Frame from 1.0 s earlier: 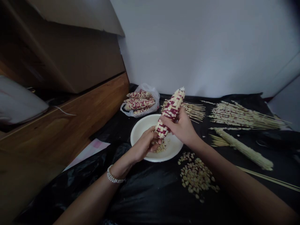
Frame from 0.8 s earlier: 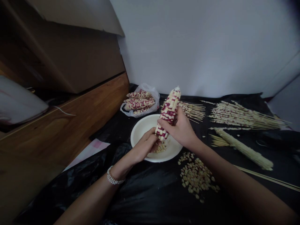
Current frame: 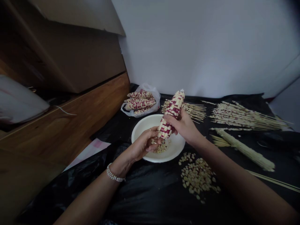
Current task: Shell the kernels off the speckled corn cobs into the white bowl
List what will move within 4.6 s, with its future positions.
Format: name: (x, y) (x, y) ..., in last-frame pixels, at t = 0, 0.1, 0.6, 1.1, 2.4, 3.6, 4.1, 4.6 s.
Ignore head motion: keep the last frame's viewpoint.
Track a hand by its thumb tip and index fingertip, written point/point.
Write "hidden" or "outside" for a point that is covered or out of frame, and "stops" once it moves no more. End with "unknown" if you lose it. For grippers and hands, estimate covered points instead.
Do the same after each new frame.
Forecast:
purple and white speckled corn cob: (171, 114) (171, 114) (169, 115) (171, 114) (169, 117) (172, 114) (168, 118) (167, 120)
left hand: (160, 136)/(163, 134) (161, 135)/(162, 135) (160, 137)/(160, 136) (161, 135)/(160, 135) (161, 142)/(163, 136) (160, 132)/(160, 132) (164, 136)/(164, 141) (164, 138)/(166, 140)

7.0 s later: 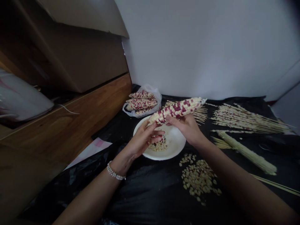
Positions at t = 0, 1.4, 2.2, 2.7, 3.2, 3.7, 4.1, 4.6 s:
purple and white speckled corn cob: (177, 110) (175, 129) (172, 131) (172, 126) (169, 129) (170, 128) (172, 128) (169, 127)
left hand: (159, 123)/(158, 120) (159, 125)/(160, 119) (156, 135)/(155, 126) (156, 128)/(156, 128) (157, 130)/(155, 129) (156, 127)/(154, 128) (156, 132)/(156, 126) (156, 127)/(154, 127)
right hand: (165, 116)/(167, 117) (171, 131)/(166, 121) (170, 132)/(164, 122) (171, 128)/(165, 118) (170, 125)/(161, 118) (170, 125)/(163, 117) (168, 130)/(165, 118) (170, 124)/(166, 119)

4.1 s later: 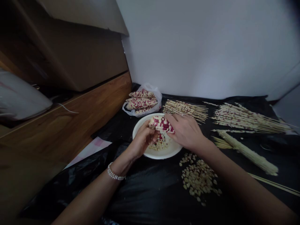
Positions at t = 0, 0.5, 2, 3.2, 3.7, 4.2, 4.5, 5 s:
left hand: (156, 131)/(156, 125) (156, 126)/(154, 127) (155, 128)/(153, 127) (154, 128)/(154, 126) (154, 123)/(155, 126) (154, 129)/(155, 125) (153, 133)/(153, 128) (154, 139)/(156, 127)
right hand: (168, 129)/(165, 117) (170, 123)/(166, 118) (168, 127)/(164, 123) (170, 131)/(166, 125) (171, 131)/(166, 122) (169, 129)/(165, 125) (169, 130)/(165, 127) (169, 133)/(166, 124)

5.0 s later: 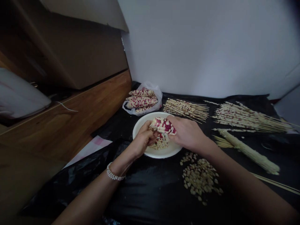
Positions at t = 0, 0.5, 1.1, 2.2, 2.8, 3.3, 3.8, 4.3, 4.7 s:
purple and white speckled corn cob: (172, 129) (174, 129) (176, 135) (176, 136) (177, 135) (176, 135) (177, 125) (172, 126) (170, 129)
left hand: (155, 138)/(157, 125) (158, 126)/(159, 121) (158, 134)/(160, 129) (159, 136)/(160, 132) (157, 133)/(160, 131) (154, 130)/(158, 130) (151, 128)/(149, 125) (159, 125)/(156, 128) (156, 136)/(156, 128)
right hand: (170, 132)/(167, 123) (172, 132)/(169, 124) (175, 139)/(171, 132) (177, 140)/(172, 133) (176, 141)/(172, 134) (174, 141)/(169, 134) (174, 128)/(172, 119) (172, 125)/(169, 119) (172, 127)/(167, 123)

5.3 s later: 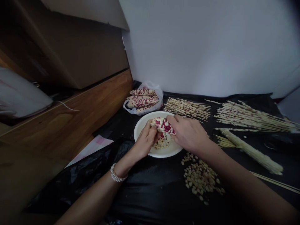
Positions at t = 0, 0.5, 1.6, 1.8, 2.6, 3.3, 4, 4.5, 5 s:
left hand: (159, 126)/(159, 127) (157, 128)/(160, 126) (155, 133)/(156, 125) (160, 133)/(160, 124) (160, 124)/(161, 125) (163, 127)/(161, 124) (160, 130)/(159, 126) (160, 129)/(158, 126) (157, 132)/(156, 128)
right hand: (175, 127)/(170, 123) (176, 130)/(171, 125) (173, 133)/(168, 125) (175, 132)/(171, 123) (175, 133)/(171, 124) (175, 132)/(171, 124) (174, 132)/(170, 125) (175, 125)/(171, 123) (172, 128)/(168, 125)

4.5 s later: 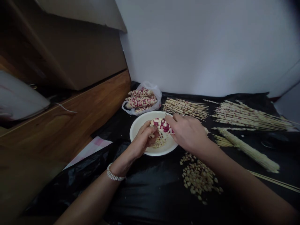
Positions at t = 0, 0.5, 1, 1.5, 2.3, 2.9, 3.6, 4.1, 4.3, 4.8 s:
purple and white speckled corn cob: (171, 128) (169, 130) (172, 128) (168, 108) (175, 115) (177, 115) (186, 106) (183, 109) (190, 105) (198, 113)
white bowl: (155, 133) (155, 133) (155, 133) (155, 133) (155, 133) (155, 133) (157, 134) (160, 129) (175, 133) (183, 137)
left hand: (158, 129)/(156, 126) (156, 132)/(155, 128) (159, 121)/(158, 126) (157, 119)/(158, 128) (163, 136)/(162, 137) (165, 132)/(164, 136) (168, 136)/(169, 135) (171, 148)/(180, 145) (179, 154)/(189, 151) (178, 131)/(175, 127)
right hand: (173, 125)/(169, 123) (170, 128)/(166, 126) (171, 127)/(167, 118) (169, 110)/(168, 103) (162, 118)/(165, 119) (165, 116)/(167, 118) (170, 111)/(177, 115) (172, 111)/(177, 114) (177, 106)/(181, 110) (192, 105)/(190, 110)

